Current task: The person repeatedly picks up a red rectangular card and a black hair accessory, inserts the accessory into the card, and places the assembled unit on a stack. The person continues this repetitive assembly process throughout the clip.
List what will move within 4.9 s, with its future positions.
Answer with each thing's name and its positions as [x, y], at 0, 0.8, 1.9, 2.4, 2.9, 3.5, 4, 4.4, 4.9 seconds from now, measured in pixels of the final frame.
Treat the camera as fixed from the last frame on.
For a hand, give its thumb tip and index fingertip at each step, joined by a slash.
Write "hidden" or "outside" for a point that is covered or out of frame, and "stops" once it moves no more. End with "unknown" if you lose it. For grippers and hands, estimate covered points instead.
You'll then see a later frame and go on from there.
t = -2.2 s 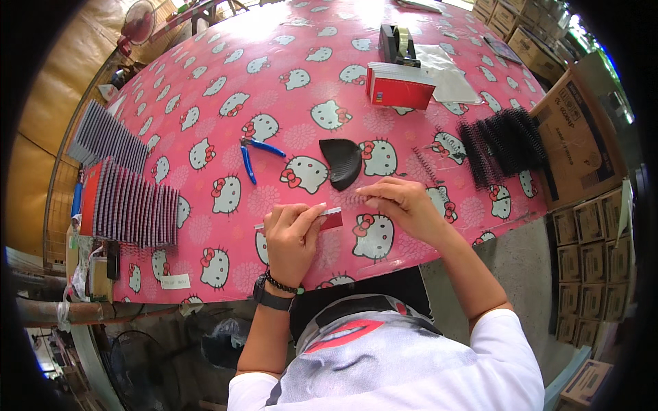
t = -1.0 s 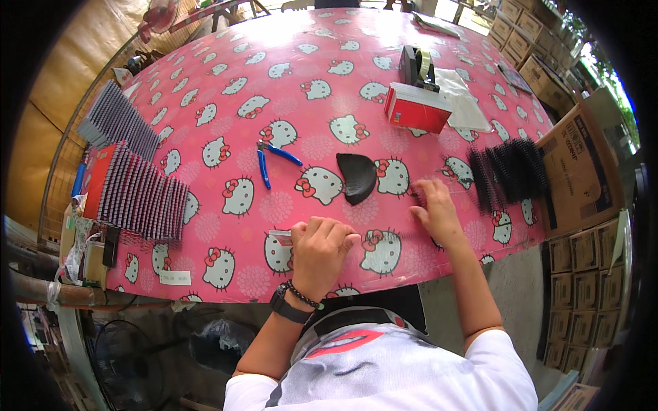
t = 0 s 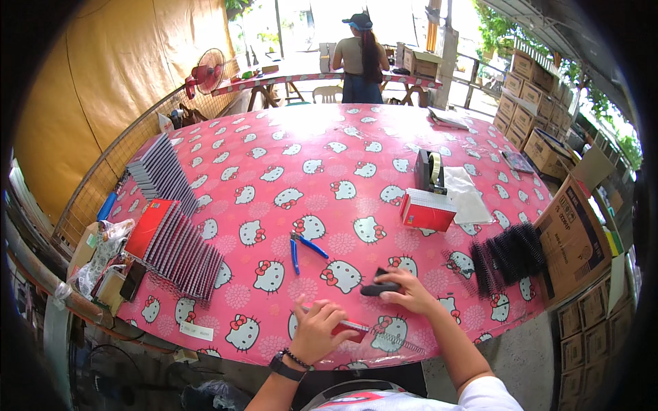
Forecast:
black curved rubber pad: [380, 285] [372, 318] [357, 287] stops
red notebook: [339, 327] [332, 329] [340, 326] [353, 307] [357, 316] [348, 335] [129, 220] [161, 208] [148, 223]
black spiral coil: [395, 340] [380, 336] [354, 328] [356, 298] [359, 305] [348, 312] [110, 209] hidden hidden
left hand: [354, 332]/[347, 319] [344, 329]/[312, 298] [340, 328]/[319, 314] [346, 302]/[345, 291] [344, 308]/[343, 298] [343, 316]/[335, 312] [108, 234]/[100, 224] [163, 232]/[150, 215] [226, 259]/[213, 232]
right hand: [380, 303]/[373, 286] [377, 332]/[361, 317] [355, 304]/[354, 282] [354, 320]/[353, 285] [352, 312]/[354, 296] [343, 313]/[345, 309] [368, 302]/[370, 270] [380, 277]/[383, 264] [431, 207]/[431, 203]

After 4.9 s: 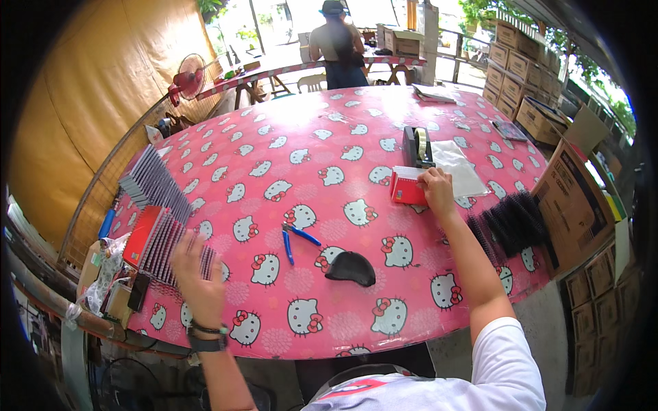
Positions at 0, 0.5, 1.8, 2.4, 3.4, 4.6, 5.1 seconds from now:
black curved rubber pad: [351, 268] [351, 268] [351, 268] [351, 268] [346, 267] [352, 282] [360, 299]
red notebook: [414, 191] [349, 301] [343, 304] [334, 307] [322, 312] [325, 309] [340, 314]
black spiral coil: hidden hidden [380, 273] [387, 294] [393, 313] [390, 320] [398, 324]
left hand: [218, 258]/[201, 234] [328, 307]/[325, 291] [353, 305]/[360, 298] [353, 307]/[359, 301] [375, 315]/[367, 305] [369, 323]/[364, 311] [353, 322]/[343, 316]
right hand: [420, 184]/[421, 180] [378, 301]/[379, 291] [379, 282]/[376, 271] [377, 304]/[372, 294] [359, 284]/[353, 269] [359, 299]/[352, 272] [378, 309]/[376, 290]

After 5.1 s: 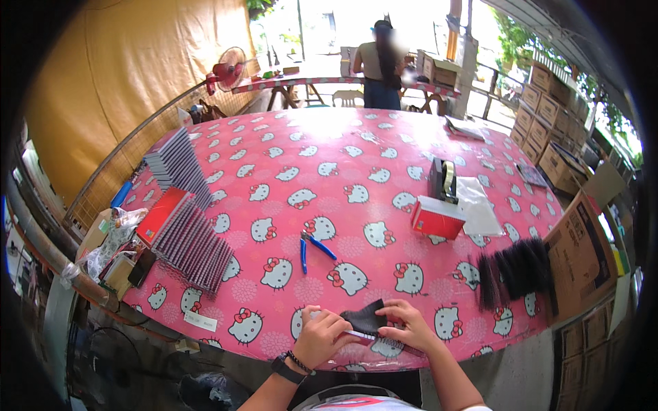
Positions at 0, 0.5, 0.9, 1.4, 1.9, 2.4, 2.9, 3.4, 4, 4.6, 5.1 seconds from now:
black curved rubber pad: [366, 317] [395, 301] [395, 335] [375, 330] [367, 322] [358, 313] [385, 276] stops
red notebook: [344, 329] [343, 326] [344, 329] [342, 328] [345, 326] [346, 328] [360, 293] [363, 296] [364, 309] [354, 305] [118, 199]
black spiral coil: [399, 347] [402, 341] [400, 350] [382, 343] [372, 337] [360, 333] [365, 285] [374, 280] [376, 298] [364, 291] [113, 176]
left hand: [355, 339]/[347, 331] [354, 336]/[347, 326] [356, 338]/[350, 328] [356, 338]/[349, 303] [343, 329]/[327, 310] [342, 330]/[327, 314] [353, 286]/[342, 273] [355, 283]/[350, 271] [363, 298]/[361, 288] [356, 295]/[352, 285] [88, 183]/[95, 174]
right hand: [382, 330]/[383, 311] [388, 319]/[393, 296] [403, 341]/[382, 330] [383, 335]/[369, 323] [376, 326]/[366, 315] [359, 324]/[351, 311] [371, 292]/[380, 265] [370, 291]/[373, 263] [361, 310]/[371, 278] [355, 299]/[363, 286] [392, 301]/[400, 272]

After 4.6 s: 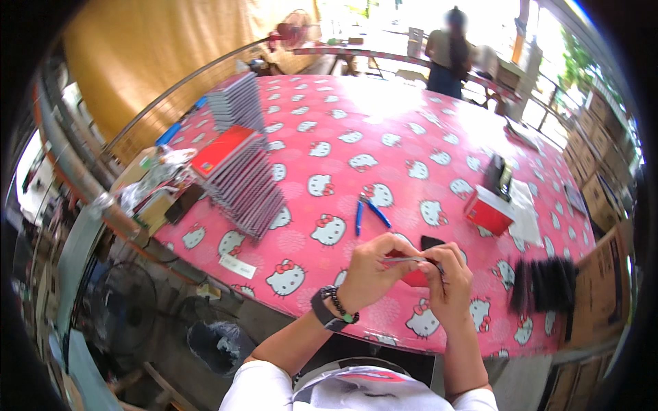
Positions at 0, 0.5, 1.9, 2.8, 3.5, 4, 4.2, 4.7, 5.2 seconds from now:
red notebook: [411, 271] [180, 128] [221, 147] stops
red notebook: hidden hidden [445, 236] [402, 299] [392, 282] [392, 281] [397, 281] [401, 280] [403, 281]
black spiral coil: [422, 260] [176, 105] hidden hidden hidden hidden hidden hidden hidden
black spiral coil: hidden hidden hidden hidden [507, 276] [515, 274] [528, 275] [466, 275] [450, 290]
left hand: [412, 263]/[411, 252] [146, 108]/[155, 101] [363, 255]/[348, 205] [403, 301]/[418, 295] [390, 288]/[408, 277] [398, 290]/[410, 281] [403, 287]/[414, 279] [408, 284]/[413, 276] [411, 286]/[416, 279]
right hand: [412, 266]/[422, 255] [439, 278]/[450, 252] [464, 241]/[466, 237] [494, 269]/[500, 267] [496, 271]/[508, 266] [526, 256]/[520, 256] [538, 256]/[531, 256] [460, 277]/[459, 265] [438, 294]/[437, 285]

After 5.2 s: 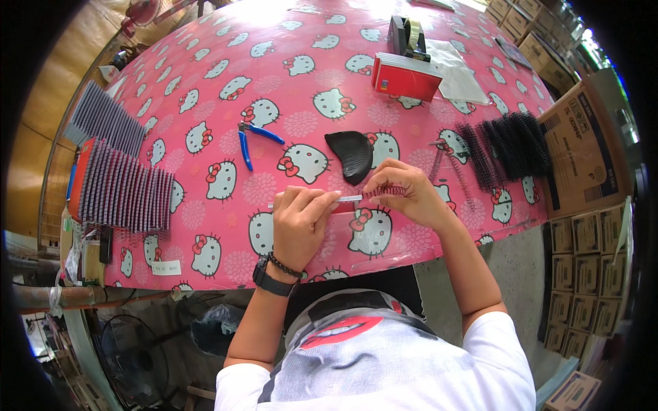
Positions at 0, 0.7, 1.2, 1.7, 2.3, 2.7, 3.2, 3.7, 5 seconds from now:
black curved rubber pad: [351, 155] [351, 155] [351, 159] [342, 163] [377, 217] [365, 213] [355, 216] [349, 209] [366, 174]
red notebook: [321, 202] [317, 212] [314, 204] [317, 218] [318, 231] [318, 233] [317, 231] [319, 229] [333, 240]
black spiral coil: [387, 191] [389, 198] [401, 222] [392, 240] [385, 241] [367, 241] [347, 238] [335, 231] [342, 228]
left hand: [334, 204]/[336, 193] [362, 216]/[354, 206] [360, 225]/[355, 209] [346, 229]/[344, 217] [341, 239]/[335, 221] [341, 244]/[319, 197] [317, 237]/[298, 211] [318, 235]/[300, 218] [312, 210]/[306, 201]
right hand: [373, 201]/[367, 191] [402, 175]/[406, 157] [369, 181]/[344, 153] [339, 186]/[340, 152] [370, 228]/[362, 210] [360, 229]/[352, 216] [357, 228]/[345, 213] [346, 225]/[335, 211] [351, 200]/[348, 171]

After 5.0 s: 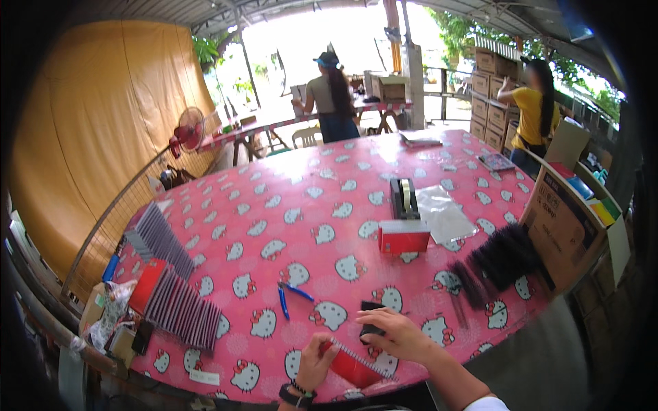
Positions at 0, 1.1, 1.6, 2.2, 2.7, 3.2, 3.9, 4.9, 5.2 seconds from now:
black curved rubber pad: [371, 321] [338, 331] [338, 331] [359, 314] [363, 311] stops
red notebook: [352, 367] [344, 355] [179, 300] [153, 274] [149, 280] stops
red notebook: hidden hidden hidden hidden [401, 240] [392, 243] [353, 358] [343, 350] [341, 351]
black spiral coil: [360, 360] [348, 333] [174, 281] hidden hidden hidden hidden hidden hidden
black spiral coil: hidden hidden hidden hidden hidden hidden [458, 308] [387, 336] [386, 340]
left hand: [337, 347]/[332, 341] [347, 337]/[340, 330] [153, 301]/[147, 292] [170, 286]/[158, 271] [166, 289]/[156, 274] [269, 324]/[240, 302] [349, 364]/[358, 355] [352, 350]/[355, 342] [351, 352]/[356, 343]
right hand: [364, 338]/[361, 319] [344, 337]/[348, 328] [362, 324]/[365, 289] [369, 332]/[363, 310] [414, 240]/[413, 232] [401, 258]/[402, 252] [377, 351]/[377, 344] [390, 337]/[382, 331] [379, 346]/[374, 339]

